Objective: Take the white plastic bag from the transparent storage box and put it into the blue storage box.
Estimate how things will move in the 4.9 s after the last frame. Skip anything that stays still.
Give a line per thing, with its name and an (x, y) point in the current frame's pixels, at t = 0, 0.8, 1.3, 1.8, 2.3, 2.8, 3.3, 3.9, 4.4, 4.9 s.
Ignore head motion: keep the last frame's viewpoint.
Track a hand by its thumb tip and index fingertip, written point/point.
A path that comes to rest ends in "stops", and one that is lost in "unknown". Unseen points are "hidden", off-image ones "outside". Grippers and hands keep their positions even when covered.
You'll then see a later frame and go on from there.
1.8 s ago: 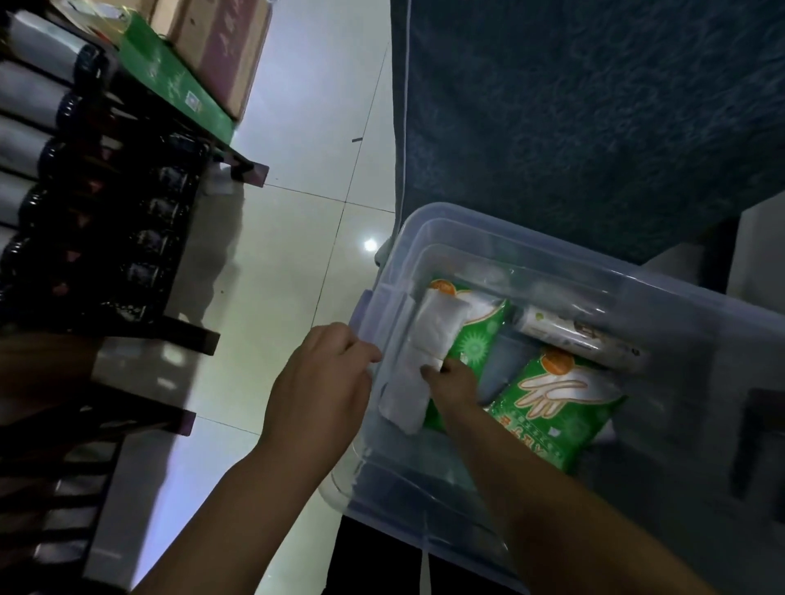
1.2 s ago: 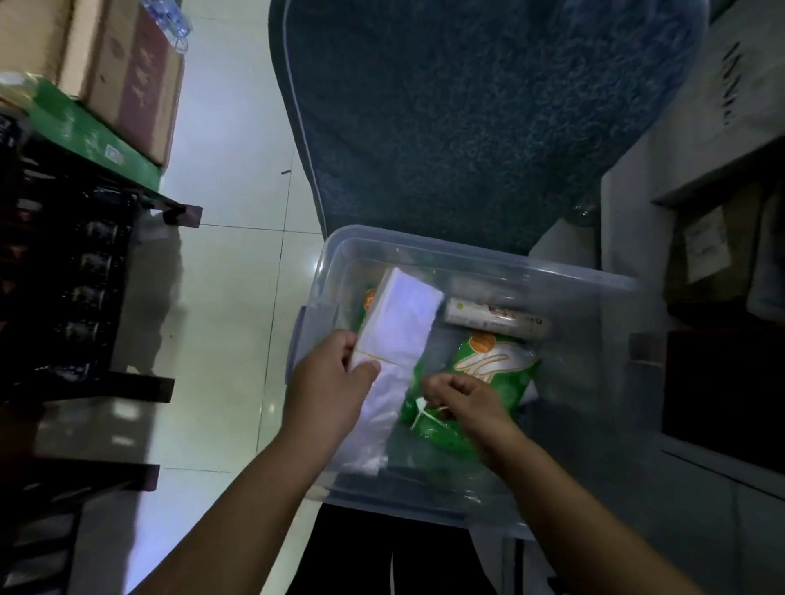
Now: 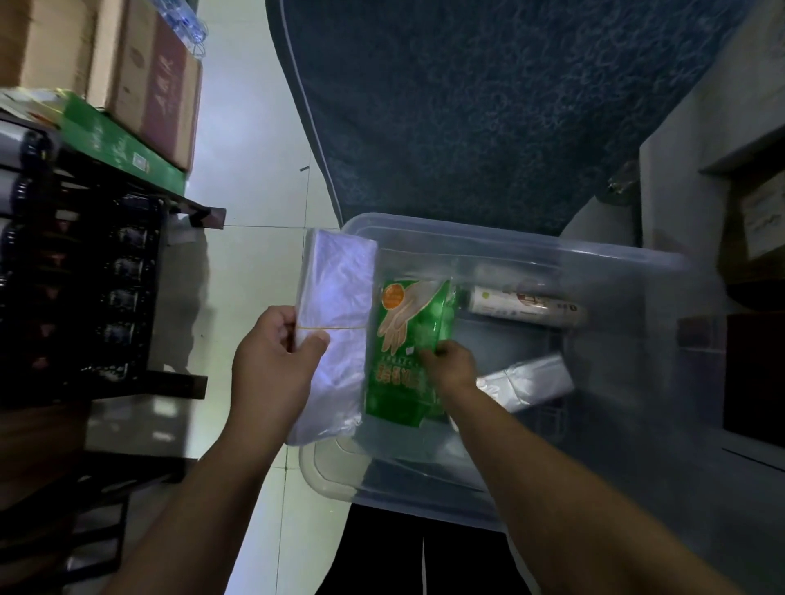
white plastic bag bundle with rubber band: (334, 334) (448, 344) (507, 328) hidden hidden hidden hidden hidden hidden hidden
white plastic bag bundle: (518, 388) (542, 400) outside hidden hidden hidden hidden hidden hidden hidden
green disposable glove packet: (410, 350) (413, 334) stops
left hand: (321, 331)/(312, 324) (426, 345)/(421, 343) (449, 312)/(443, 315) (526, 259)/(558, 274) unknown
right hand: (419, 350)/(426, 354) (521, 387)/(513, 375) (586, 369)/(613, 359) (656, 370)/(687, 322) unknown

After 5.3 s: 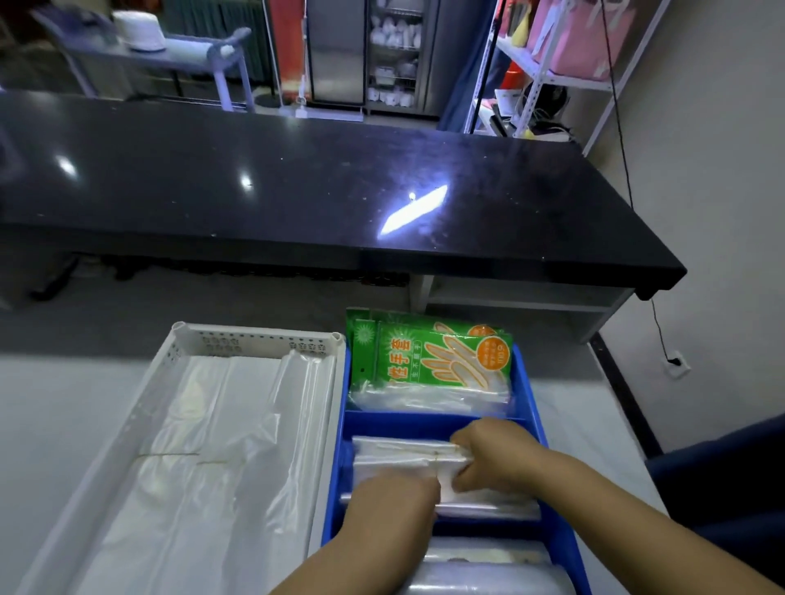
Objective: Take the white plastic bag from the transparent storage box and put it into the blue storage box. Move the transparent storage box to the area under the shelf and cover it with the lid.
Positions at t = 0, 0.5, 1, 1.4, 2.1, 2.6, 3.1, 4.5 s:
white plastic bag bundle with rubber band: (423, 460) (412, 444) (425, 443) (424, 444) (435, 465) (433, 419) stops
white plastic bag bundle: (423, 472) (436, 461) (443, 465) (445, 470) hidden hidden hidden hidden
left hand: (421, 502)/(425, 500) (421, 479)/(412, 473) (394, 458)/(391, 446) (380, 444)/(387, 428) outside/(234, 567) outside unknown
right hand: (455, 484)/(463, 464) (444, 459)/(447, 433) (476, 451)/(476, 443) (487, 466)/(480, 441) (364, 494)/(352, 498) outside outside outside

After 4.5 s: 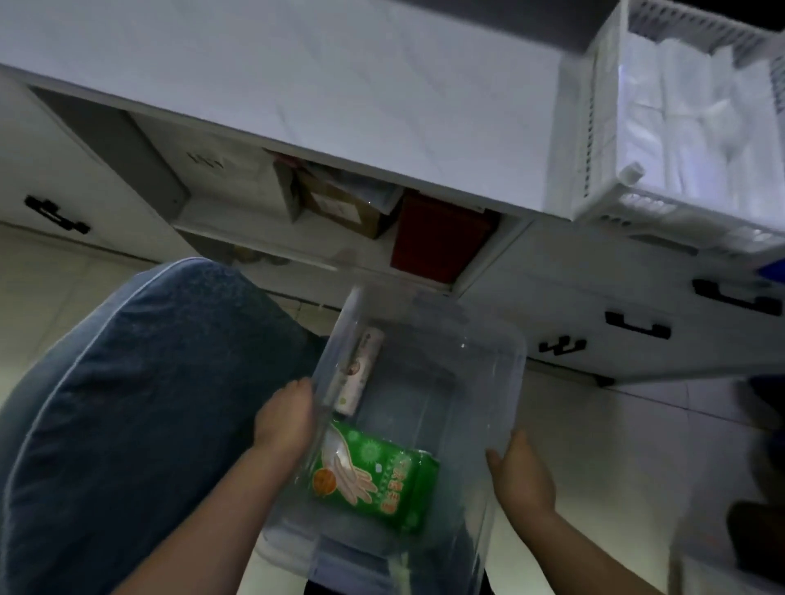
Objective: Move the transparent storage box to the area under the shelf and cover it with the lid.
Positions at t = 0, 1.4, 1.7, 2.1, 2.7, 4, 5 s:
transparent storage box: (399, 442) (744, 585) outside outside outside outside (747, 68)
left hand: (314, 400)/(313, 394) outside outside outside outside outside outside
right hand: (489, 447)/(503, 439) outside outside outside outside outside outside

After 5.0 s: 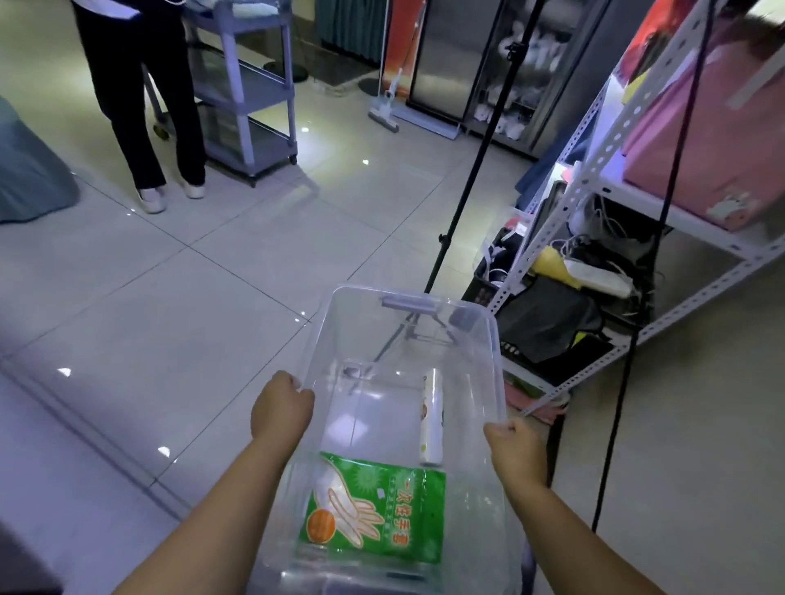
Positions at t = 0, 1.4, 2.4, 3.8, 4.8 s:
transparent storage box: (399, 442) (262, 158) (377, 106) (462, 187) (463, 212)
left hand: (301, 395)/(297, 391) (208, 136)/(203, 128) (350, 89)/(346, 85) (443, 175)/(445, 170) (442, 201)/(441, 201)
right hand: (490, 428)/(494, 440) (322, 162)/(328, 162) (415, 115)/(416, 114) (481, 201)/(485, 205) (484, 229)/(487, 232)

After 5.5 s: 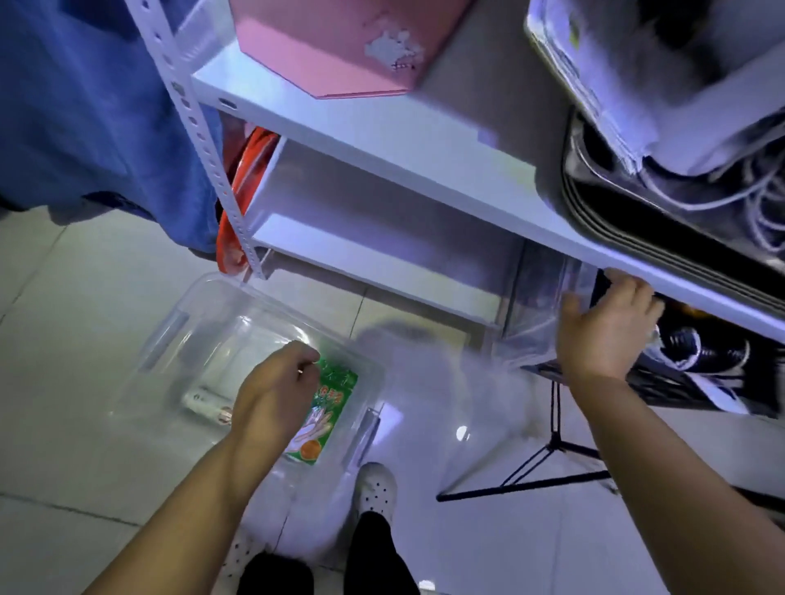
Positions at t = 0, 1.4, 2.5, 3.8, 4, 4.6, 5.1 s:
transparent box lid: (542, 307) (230, 398) (273, 371) (280, 368) (284, 370) (303, 377) (307, 379)
left hand: (307, 363)/(315, 353) (177, 448)/(169, 443) (229, 466)/(236, 481) (297, 460)/(277, 414) (261, 435)/(244, 398) (178, 362)/(162, 363) (169, 363)/(159, 352)
right hand: (574, 294)/(605, 279) (304, 449)/(315, 429) (360, 409)/(381, 404) (371, 427)/(374, 436) (363, 417)/(378, 400) (262, 392)/(261, 361) (304, 380)/(307, 354)

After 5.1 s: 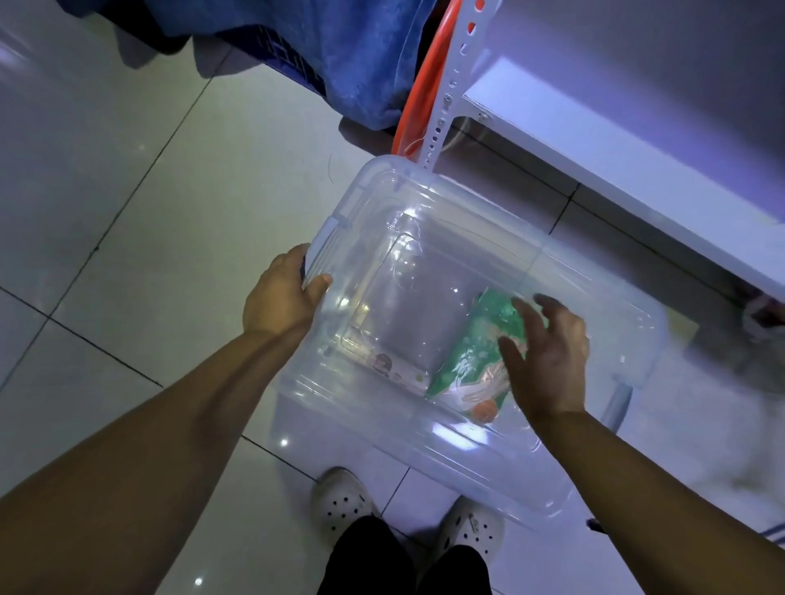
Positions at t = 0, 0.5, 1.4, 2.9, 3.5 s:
transparent storage box: (466, 337) (477, 361) outside outside outside
transparent box lid: (472, 334) (479, 353) outside outside outside
left hand: (326, 270)/(314, 250) (310, 336)/(292, 336) (745, 93)/(645, 133) outside outside
right hand: (504, 341)/(518, 303) (622, 421)/(626, 432) outside outside outside

